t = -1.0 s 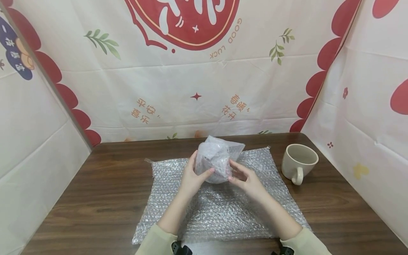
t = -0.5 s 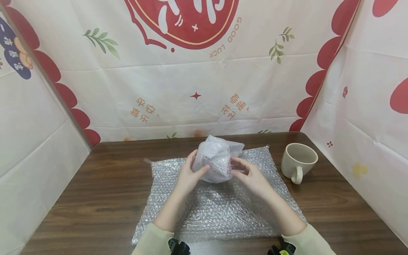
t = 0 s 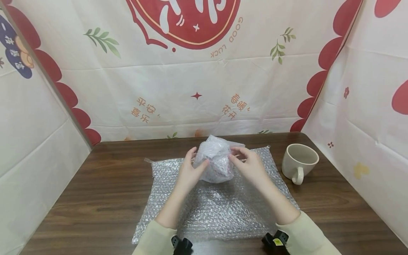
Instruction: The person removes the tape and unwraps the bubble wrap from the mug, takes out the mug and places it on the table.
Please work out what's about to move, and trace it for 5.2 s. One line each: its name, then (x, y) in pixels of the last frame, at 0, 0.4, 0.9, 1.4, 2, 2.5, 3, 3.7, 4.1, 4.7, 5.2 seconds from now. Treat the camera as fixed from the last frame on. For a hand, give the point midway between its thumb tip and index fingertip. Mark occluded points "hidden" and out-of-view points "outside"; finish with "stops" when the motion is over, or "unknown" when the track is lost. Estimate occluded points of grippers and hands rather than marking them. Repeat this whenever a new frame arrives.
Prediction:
right hand: (236, 152) (231, 153) (233, 153) (234, 154) (236, 155) (237, 155) (238, 155) (239, 158) (240, 159) (246, 158) (249, 157)

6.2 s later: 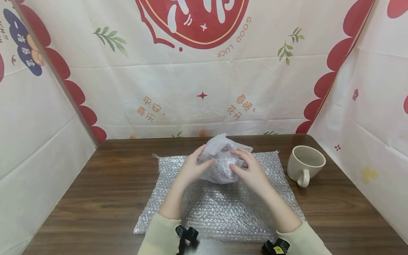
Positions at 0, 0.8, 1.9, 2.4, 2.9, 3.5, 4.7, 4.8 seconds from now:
translucent bubble wrap sheet: (221, 159) (213, 161) (206, 161) (205, 161) (206, 162) (208, 163) (202, 169) (202, 169)
left hand: (215, 152) (195, 149) (184, 158) (180, 161) (181, 151) (207, 167) (214, 208) (216, 210)

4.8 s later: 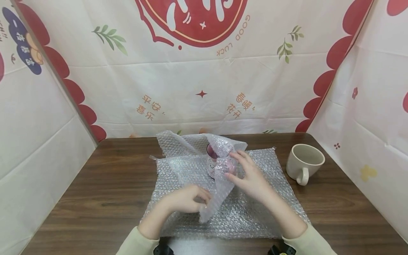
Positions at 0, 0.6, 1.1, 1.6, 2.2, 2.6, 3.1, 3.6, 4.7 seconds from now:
translucent bubble wrap sheet: (201, 167) (200, 168) (200, 168) (202, 178) (202, 177) (202, 177) (204, 178) (206, 181) (220, 186)
left hand: (215, 208) (218, 211) (215, 189) (210, 148) (210, 144) (208, 141) (204, 140) (201, 140) (203, 164)
right hand: (233, 164) (221, 184) (224, 175) (224, 175) (225, 179) (227, 179) (230, 181) (241, 172) (263, 179)

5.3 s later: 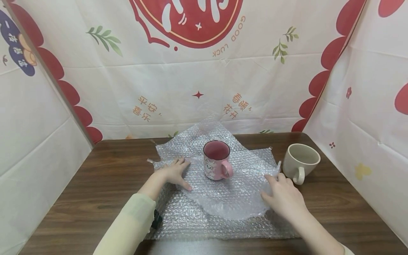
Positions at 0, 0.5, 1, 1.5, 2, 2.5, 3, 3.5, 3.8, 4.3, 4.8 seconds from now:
left hand: (197, 174) (197, 173) (199, 180) (208, 194) (205, 200) unknown
right hand: (270, 186) (276, 196) (277, 203) (271, 200) (271, 202) (271, 203) (266, 195) (253, 174) (248, 166) (236, 167) (234, 170)

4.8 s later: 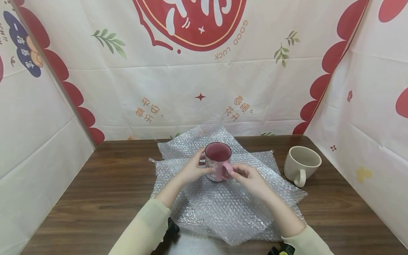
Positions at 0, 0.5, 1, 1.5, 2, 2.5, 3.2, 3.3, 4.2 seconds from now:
pink patterned mug: (219, 162) (218, 162) (219, 163) (220, 161) (225, 161) (238, 162) (259, 164) (262, 163) (299, 174)
left hand: (219, 158) (218, 158) (218, 158) (219, 157) (224, 157) (238, 158) (257, 160) (260, 160) (297, 170)
right hand: (235, 171) (235, 172) (235, 172) (237, 171) (244, 171) (261, 174) (288, 179) (291, 179) (339, 191)

